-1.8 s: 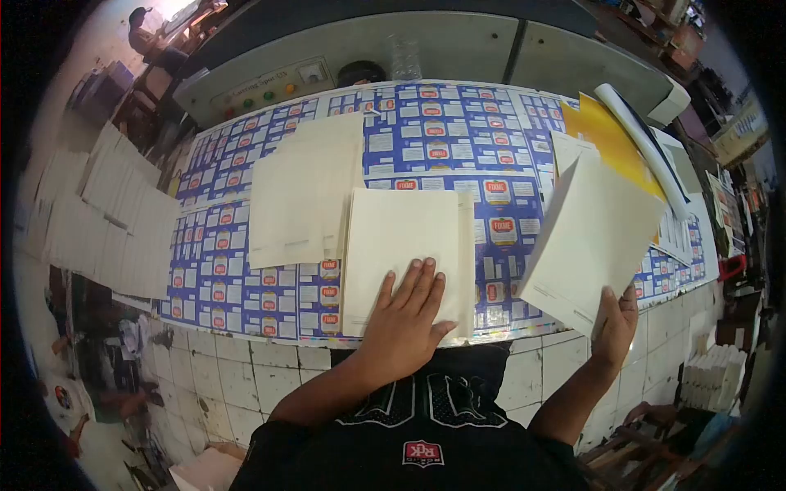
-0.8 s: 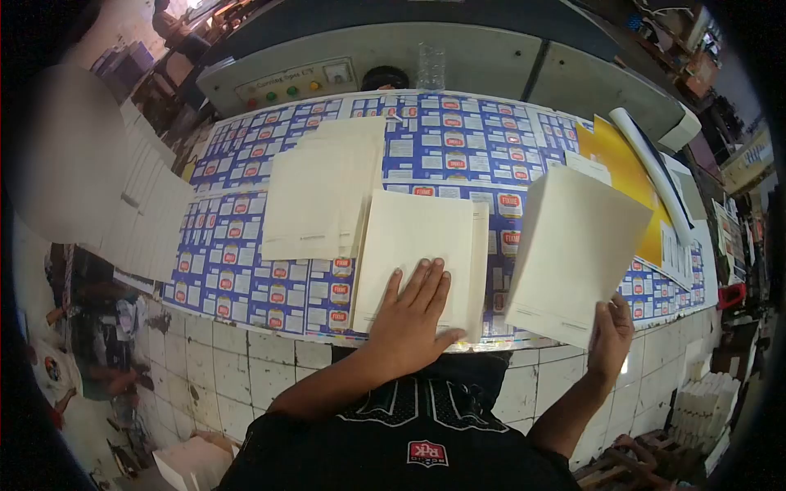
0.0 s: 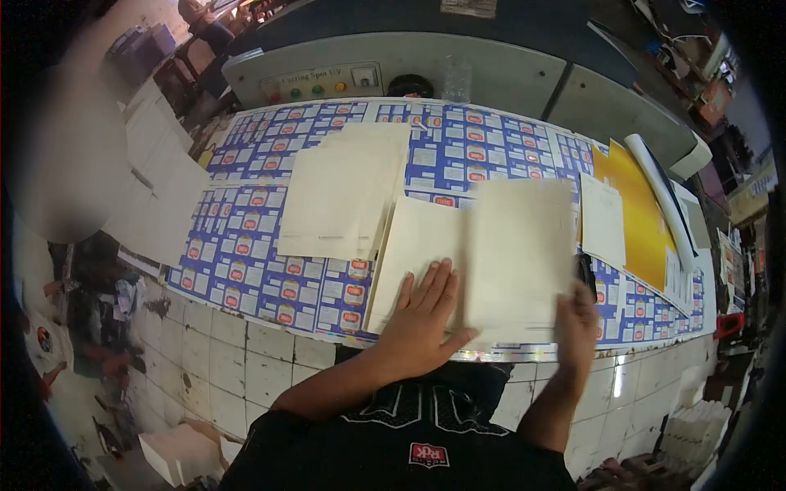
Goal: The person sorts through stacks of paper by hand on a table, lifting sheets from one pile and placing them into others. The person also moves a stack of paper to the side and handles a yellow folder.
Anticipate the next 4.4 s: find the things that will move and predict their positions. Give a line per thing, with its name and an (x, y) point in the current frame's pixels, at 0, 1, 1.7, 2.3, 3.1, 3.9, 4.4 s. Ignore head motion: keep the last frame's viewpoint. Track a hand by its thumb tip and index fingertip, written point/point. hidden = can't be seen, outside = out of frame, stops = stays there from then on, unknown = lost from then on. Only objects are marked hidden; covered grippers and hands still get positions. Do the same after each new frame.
folded cream paper sheets: (521, 255) (520, 260) (447, 262) (617, 251) (414, 260) (331, 205) (317, 202)
folded cream paper sheets: hidden hidden hidden hidden hidden (443, 267) (550, 265)
left hand: (468, 324)/(454, 269) (471, 324)/(457, 269) (424, 300)/(404, 250) (476, 335)/(458, 278) (357, 250)/(362, 239) (291, 196)/(274, 180) (473, 326)/(466, 274)
right hand: (562, 294)/(563, 275) (555, 297)/(558, 276) (475, 295)/(478, 271) (630, 321)/(633, 303) (440, 297)/(442, 267) (480, 297)/(514, 277) (568, 302)/(570, 300)

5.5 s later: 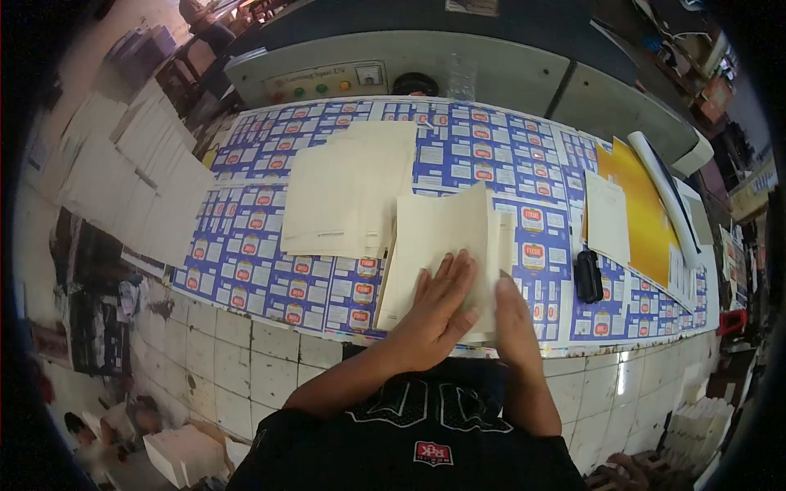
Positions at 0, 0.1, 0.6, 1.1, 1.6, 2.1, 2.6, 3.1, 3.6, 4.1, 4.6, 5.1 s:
folded cream paper sheets: (447, 260) (451, 262) (620, 258) (451, 256) (555, 243) (630, 276) (445, 260) (623, 271) (483, 260) (544, 261) (571, 275) (491, 270)
left hand: (473, 312)/(467, 258) (478, 321)/(473, 264) (484, 316)/(476, 275) (433, 288)/(428, 243) (465, 299)/(447, 247) (481, 304)/(474, 271) (464, 293)/(469, 253) (485, 325)/(471, 276) (453, 292)/(456, 250) (485, 312)/(459, 253) (474, 311)/(469, 276) (441, 276)/(449, 248)
right hand: (492, 285)/(493, 266) (491, 287)/(491, 266) (635, 318)/(643, 298) (475, 300)/(481, 268) (575, 287)/(582, 259) (635, 329)/(643, 303) (477, 287)/(478, 271) (641, 323)/(647, 305) (517, 298)/(517, 271) (574, 296)/(575, 276) (602, 320)/(605, 295) (519, 304)/(524, 275)

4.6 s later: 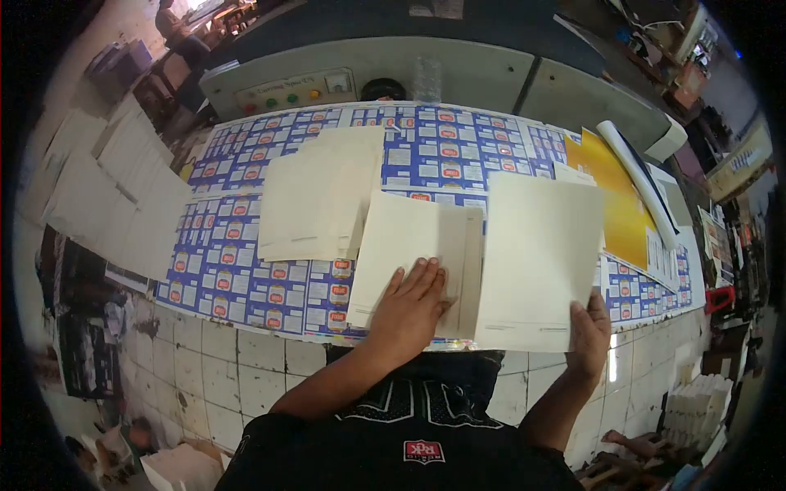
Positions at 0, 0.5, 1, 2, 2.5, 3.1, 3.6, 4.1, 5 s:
folded cream paper sheets: (540, 260) (461, 260) (437, 253) (621, 263) (406, 252) (306, 204) stops
folded cream paper sheets: hidden hidden hidden hidden hidden (415, 264) (451, 270) (537, 283) (429, 262)
left hand: (446, 303)/(440, 270) (408, 268)/(415, 242) (379, 255)/(357, 223) (455, 316)/(446, 276) (361, 258)/(356, 238) (277, 204)/(262, 187) (405, 289)/(402, 254) (483, 309)/(457, 258) (447, 292)/(443, 248)
right hand: (577, 302)/(578, 278) (490, 292)/(493, 264) (492, 283)/(494, 251) (629, 311)/(637, 285) (436, 279)/(440, 249) (457, 287)/(487, 264) (503, 287)/(513, 272) (591, 298)/(591, 297) (466, 279)/(467, 253)

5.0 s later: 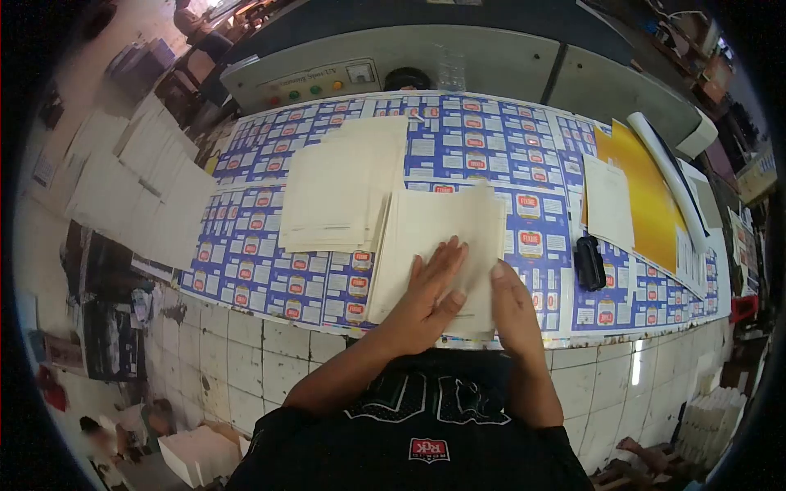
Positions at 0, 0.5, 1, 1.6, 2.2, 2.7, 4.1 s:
folded cream paper sheets: (447, 258) (615, 256) (446, 255) (621, 249) (499, 254) (460, 250) (449, 254)
left hand: (462, 290)/(461, 243) (483, 315)/(465, 261) (457, 291)/(447, 239) (478, 317)/(461, 263) (430, 274)/(427, 230) (436, 277)/(406, 227) (444, 292)/(427, 240)
right hand: (484, 277)/(486, 250) (637, 310)/(643, 292) (483, 283)/(480, 259) (641, 307)/(649, 285) (547, 290)/(548, 264) (509, 270)/(509, 244) (477, 275)/(486, 241)

